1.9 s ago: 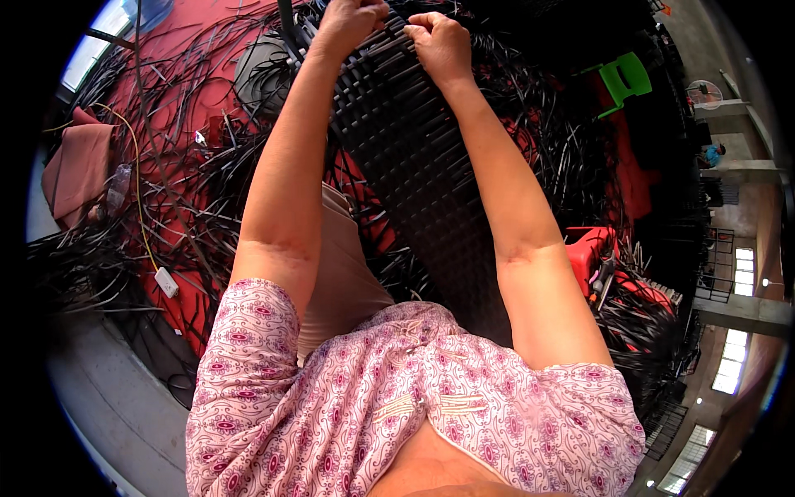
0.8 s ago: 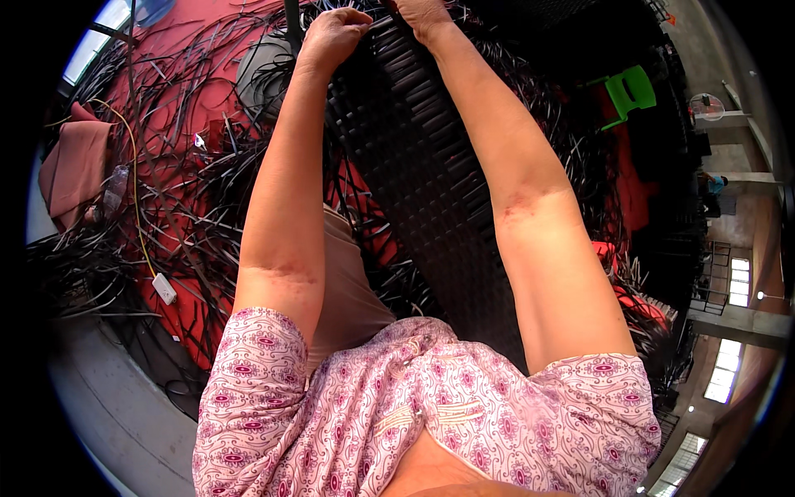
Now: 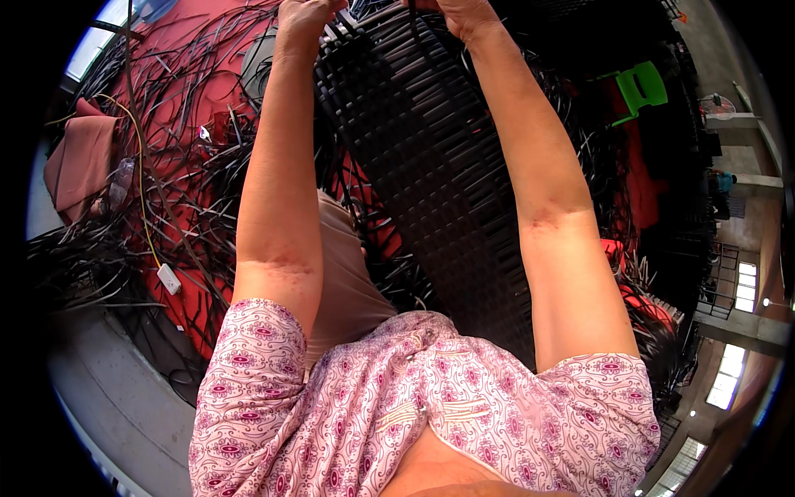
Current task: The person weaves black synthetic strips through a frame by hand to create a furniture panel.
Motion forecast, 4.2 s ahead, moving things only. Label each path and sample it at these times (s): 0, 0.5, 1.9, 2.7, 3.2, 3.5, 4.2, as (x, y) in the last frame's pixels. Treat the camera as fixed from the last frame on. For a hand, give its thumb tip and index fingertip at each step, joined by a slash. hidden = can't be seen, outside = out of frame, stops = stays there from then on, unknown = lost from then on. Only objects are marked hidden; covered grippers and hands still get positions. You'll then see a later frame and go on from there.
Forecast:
black synthetic strip: (412, 19) (434, 9) (405, 22) (393, 18) (387, 16) (378, 19) outside
left hand: outside outside (383, 21)/(384, 14) (385, 20)/(384, 14) (392, 17)/(391, 11) (388, 16)/(383, 13) outside
right hand: outside outside (413, 26)/(416, 24) (397, 24)/(403, 19) (400, 22)/(405, 19) (393, 30)/(399, 21) (482, 120)/(487, 109)

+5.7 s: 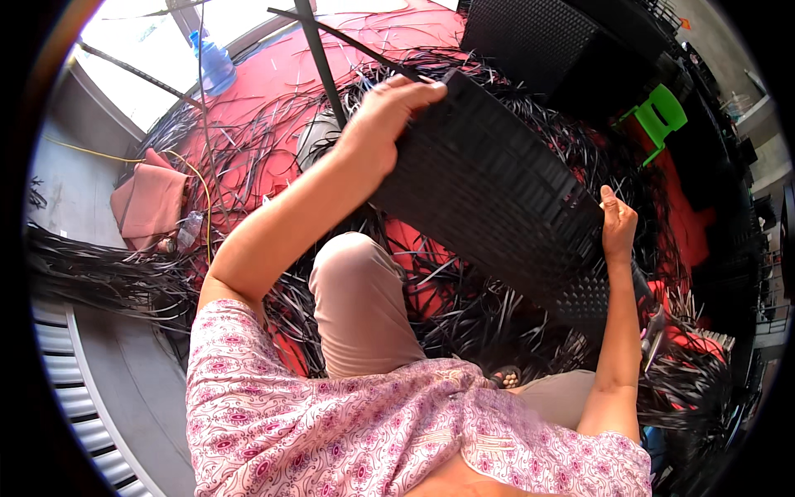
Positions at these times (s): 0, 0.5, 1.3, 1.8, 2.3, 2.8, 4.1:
black woven furniture frame: (497, 199) (543, 275) (536, 251) (521, 274) (491, 264) (491, 212) (541, 227)
left hand: (436, 85)/(435, 91) (513, 157)/(502, 167) (419, 125)/(416, 129) (414, 135)/(405, 138) (371, 124)/(368, 134) (393, 152)/(388, 129) (493, 229)/(491, 192)
right hand: (606, 188)/(605, 215) (658, 240)/(642, 265) (658, 273)/(652, 283) (641, 272)/(651, 262) (638, 235)/(631, 252) (521, 140)/(522, 150) (569, 247)/(588, 230)

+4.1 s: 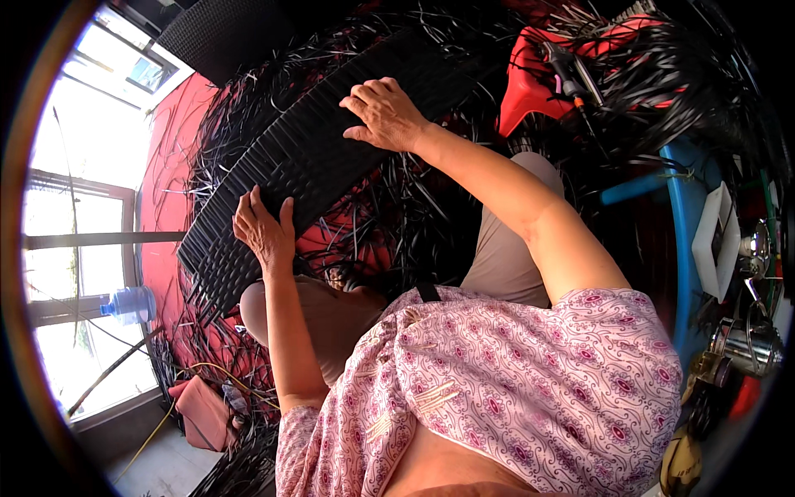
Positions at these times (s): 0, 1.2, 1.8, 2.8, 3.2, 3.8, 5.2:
black woven furniture frame: (311, 155) (355, 186) (367, 161) (335, 166) (323, 169) (318, 175) (341, 221)
left hand: (288, 201)/(255, 189) (427, 169)/(400, 117) (405, 146)/(381, 109) unknown
right hand: (348, 133)/(347, 103) (448, 127)/(454, 129) (609, 234)/(610, 234) (604, 262)/(605, 259) (597, 265)/(599, 266) (597, 264)/(599, 261) (598, 209)/(594, 205)

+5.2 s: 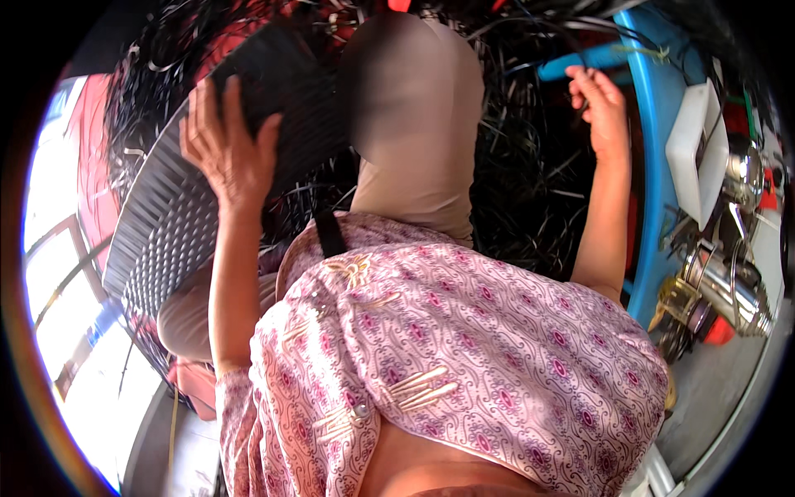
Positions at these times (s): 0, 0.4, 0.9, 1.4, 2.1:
black woven furniture frame: (217, 168) (237, 178) (205, 215) stops
black synthetic strip: (581, 93) outside (306, 173) (327, 137) (305, 178)
left hand: (277, 111)/(237, 75) (311, 128)/(271, 91) (229, 148)/(264, 109) (342, 151)/(377, 149) (294, 190)/(276, 151)
right hand: (578, 74)/(569, 70) (512, 34)/(441, 12) (352, 194)/(360, 217) (309, 118)/(302, 63) (318, 182)/(332, 195)

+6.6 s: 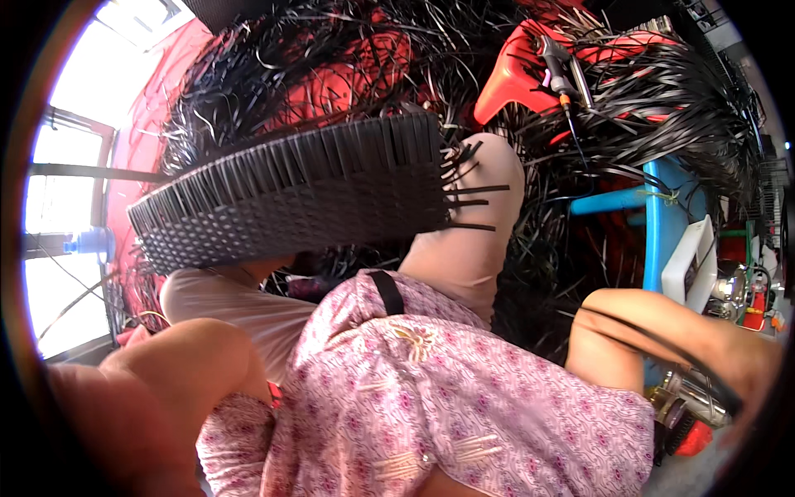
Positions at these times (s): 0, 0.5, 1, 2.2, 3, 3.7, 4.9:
black synthetic strip: hidden (501, 166) hidden (431, 154) (425, 157) (421, 158) (406, 158)

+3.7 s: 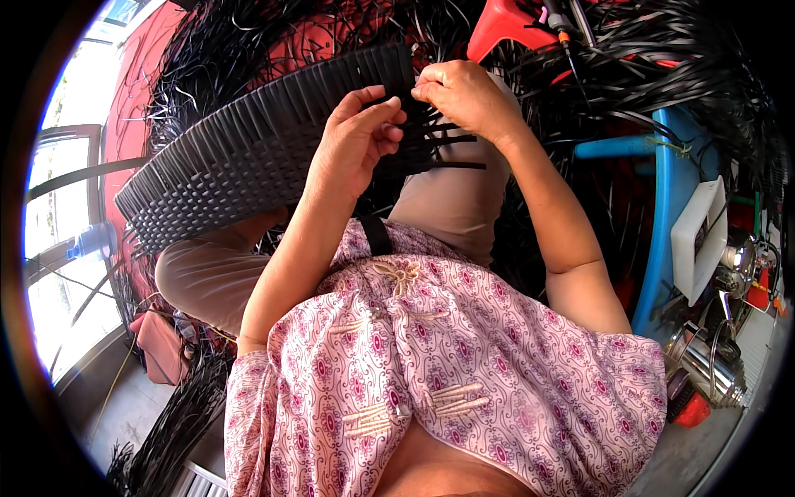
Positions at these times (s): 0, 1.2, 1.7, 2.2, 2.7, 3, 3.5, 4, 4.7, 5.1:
black synthetic strip: (407, 96) (391, 97) (393, 95) (392, 91) (386, 97) stops
left hand: (394, 101)/(387, 90) (366, 95)/(365, 96) (338, 93)/(337, 90) (335, 93)/(335, 90) (324, 110)/(320, 100) (340, 118)/(329, 100) (340, 102)/(327, 103) (339, 100)/(327, 100) (335, 110)/(328, 100) (325, 110)/(319, 108)
right hand: (416, 90)/(422, 91) (405, 95)/(416, 94) (433, 87)/(437, 87) (430, 88)/(435, 91) (431, 88)/(436, 91) (432, 89)/(440, 93) (435, 90)/(443, 93) (436, 92)/(443, 94) (428, 89)/(431, 89) (437, 86)/(440, 88)

